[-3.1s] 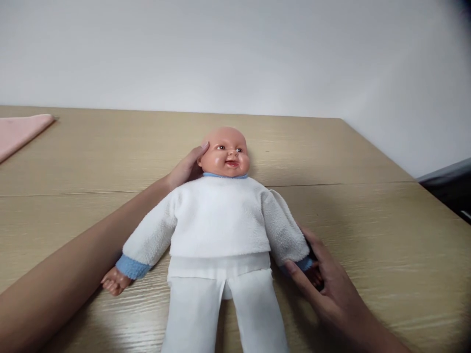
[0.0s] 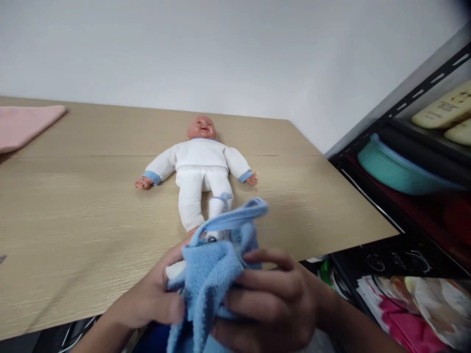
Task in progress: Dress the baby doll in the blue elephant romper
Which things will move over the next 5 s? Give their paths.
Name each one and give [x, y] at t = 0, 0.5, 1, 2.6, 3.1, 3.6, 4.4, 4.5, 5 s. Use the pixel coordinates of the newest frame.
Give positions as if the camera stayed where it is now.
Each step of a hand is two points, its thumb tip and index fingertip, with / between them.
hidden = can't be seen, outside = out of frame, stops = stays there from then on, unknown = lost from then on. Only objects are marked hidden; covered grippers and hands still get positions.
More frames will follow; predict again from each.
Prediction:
blue elephant romper: [217, 275] [220, 236] [223, 238] [259, 246] [268, 221] [269, 224] [234, 241] [213, 233] [207, 219]
left hand: [185, 298]/[217, 234] [206, 233]/[217, 213] [206, 228]/[197, 188] [188, 242]/[175, 172] [235, 238]/[218, 218] [238, 225]/[232, 224] [209, 261]/[219, 223] [203, 280]/[216, 231] [185, 226]/[200, 223]
right hand: [227, 330]/[215, 336] [233, 210]/[227, 199] [245, 187]/[224, 178] [289, 168]/[281, 159] [317, 154]/[309, 170] [282, 209]/[255, 183] [245, 233]/[231, 220] [220, 208]/[207, 208] [212, 188]/[201, 200]

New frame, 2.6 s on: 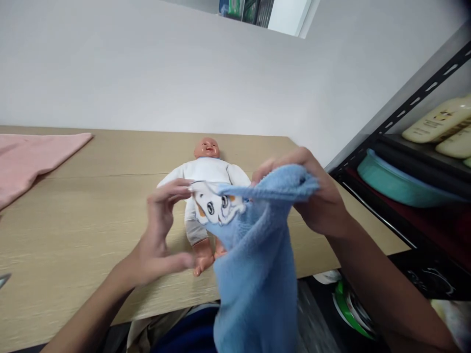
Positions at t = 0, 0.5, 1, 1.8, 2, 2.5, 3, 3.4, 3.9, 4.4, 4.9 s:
blue elephant romper: [254, 250] [264, 232] [267, 236] [236, 252] [218, 244] [212, 232] [205, 237] [209, 244] [210, 272] [191, 268] [202, 268]
left hand: [197, 250]/[187, 191] [237, 248]/[222, 230] [240, 237]/[235, 236] [215, 269]/[223, 235] [209, 287]/[221, 243] [192, 238]/[205, 237] [183, 265]/[201, 255] [202, 253]/[195, 226] [194, 286]/[191, 277] [157, 285]/[174, 302] [194, 290]/[195, 250]
right hand: [275, 188]/[269, 181] [300, 176]/[295, 188] [278, 222]/[254, 199] [245, 242]/[234, 233] [223, 221]/[212, 222] [217, 204]/[207, 214] [213, 264]/[194, 244] [206, 268]/[216, 252] unknown

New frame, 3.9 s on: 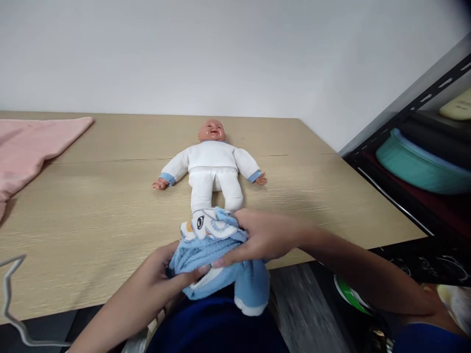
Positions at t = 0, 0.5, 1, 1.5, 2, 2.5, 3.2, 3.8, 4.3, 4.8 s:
blue elephant romper: [217, 255] [198, 253] [210, 251] [218, 257] [216, 247] [221, 224] [224, 227] [239, 223] [230, 223] [232, 210]
left hand: [202, 268]/[199, 259] [164, 269]/[183, 284] [202, 272]/[202, 234] [198, 250]/[196, 237] [198, 243]/[196, 230] [195, 228]/[197, 217] [192, 218]/[192, 194] [231, 209]/[229, 208] [236, 217]/[231, 215] [230, 210]/[229, 209]

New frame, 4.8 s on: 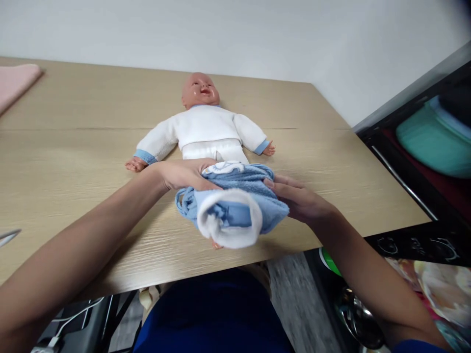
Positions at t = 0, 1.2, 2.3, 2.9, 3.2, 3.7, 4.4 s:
blue elephant romper: [232, 199] [237, 194] [250, 209] [252, 210] [251, 209] [242, 196] [235, 191]
left hand: [229, 200]/[227, 195] [252, 189]/[254, 180] [237, 212]/[239, 194] [243, 219]/[242, 195] [242, 219]/[247, 190] [241, 206]/[238, 199] [259, 192]/[241, 180]
right hand: [264, 180]/[249, 192] [255, 183]/[250, 177] [262, 212]/[258, 202] [267, 219]/[273, 212] [269, 218]/[272, 212] [261, 205]/[269, 188] [258, 170]/[257, 173]

